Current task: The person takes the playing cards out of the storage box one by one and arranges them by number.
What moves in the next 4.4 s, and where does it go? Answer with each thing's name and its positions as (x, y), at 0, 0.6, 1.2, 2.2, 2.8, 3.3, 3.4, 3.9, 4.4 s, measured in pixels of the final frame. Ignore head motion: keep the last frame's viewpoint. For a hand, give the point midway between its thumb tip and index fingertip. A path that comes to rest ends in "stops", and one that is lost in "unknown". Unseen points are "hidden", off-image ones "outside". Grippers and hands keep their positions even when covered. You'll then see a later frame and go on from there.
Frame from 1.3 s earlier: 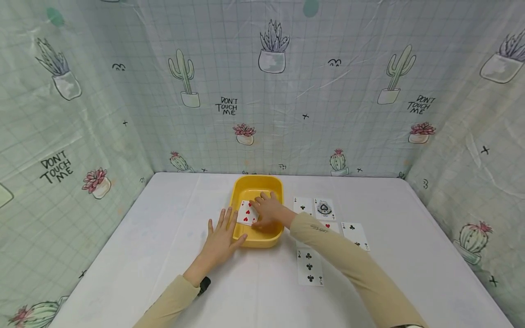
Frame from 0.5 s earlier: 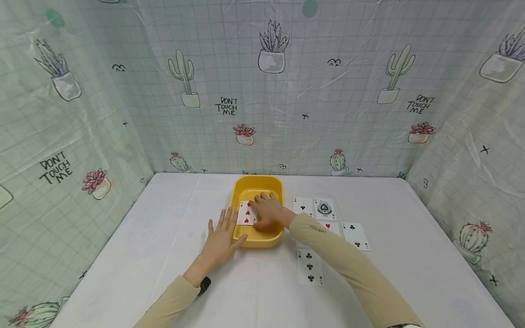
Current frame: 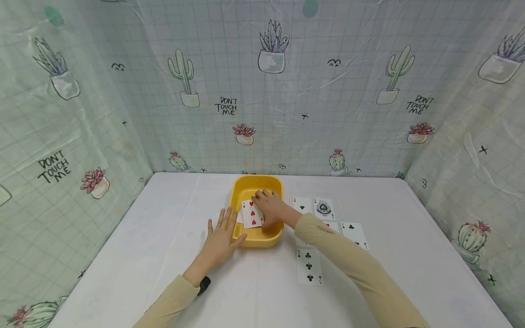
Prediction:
three of hearts playing card: (253, 213) (257, 209) (265, 206) (291, 218) (308, 236) (324, 249) (327, 251) (336, 265) (337, 268)
right hand: (254, 213) (258, 209) (267, 207) (295, 219) (312, 237) (328, 250) (331, 252) (339, 266) (342, 270)

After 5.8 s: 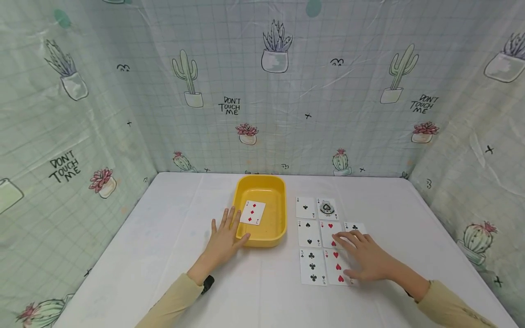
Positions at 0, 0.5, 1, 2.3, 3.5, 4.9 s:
right hand: (337, 254) (326, 232) (311, 217) (274, 203) (253, 214) (255, 211)

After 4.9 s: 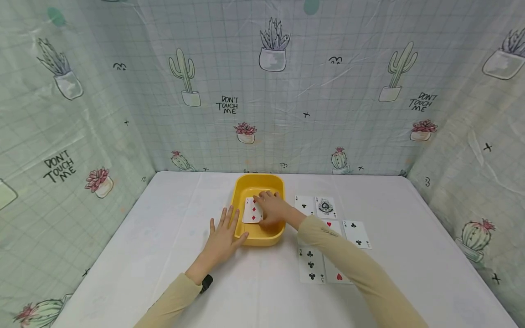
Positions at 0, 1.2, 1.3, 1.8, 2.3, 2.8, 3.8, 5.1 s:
three of diamonds playing card: (254, 210) (272, 204) (275, 205) (289, 203) (307, 218) (323, 235) (354, 263) (365, 266)
right hand: (254, 210) (274, 204) (276, 205) (292, 205) (309, 220) (326, 235) (360, 263) (369, 269)

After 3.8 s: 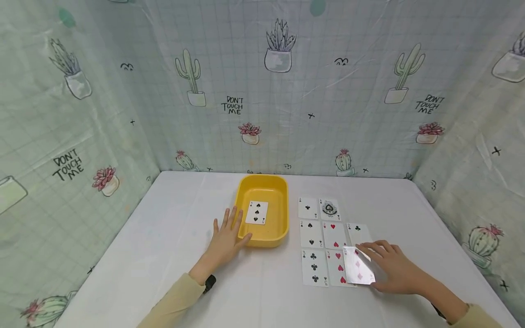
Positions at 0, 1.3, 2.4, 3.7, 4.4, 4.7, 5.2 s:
three of diamonds playing card: (358, 265) (371, 267) stops
right hand: (364, 266) (373, 272) (348, 242) (294, 217) (272, 210) (266, 210) (259, 216)

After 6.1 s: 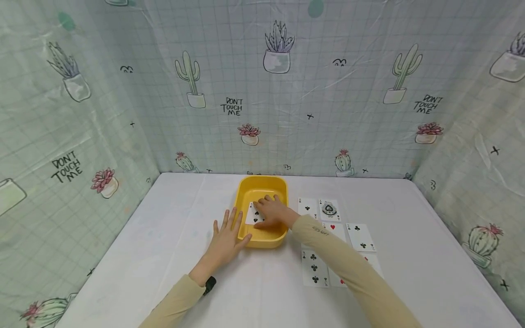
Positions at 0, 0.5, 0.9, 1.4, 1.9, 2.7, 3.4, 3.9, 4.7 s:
three of spades playing card: (256, 213) (257, 214) (257, 215) (258, 213) (260, 213) (267, 208) (289, 213) (306, 218) (340, 232)
right hand: (251, 215) (252, 215) (252, 215) (254, 214) (256, 214) (263, 209) (284, 213) (302, 218) (337, 233)

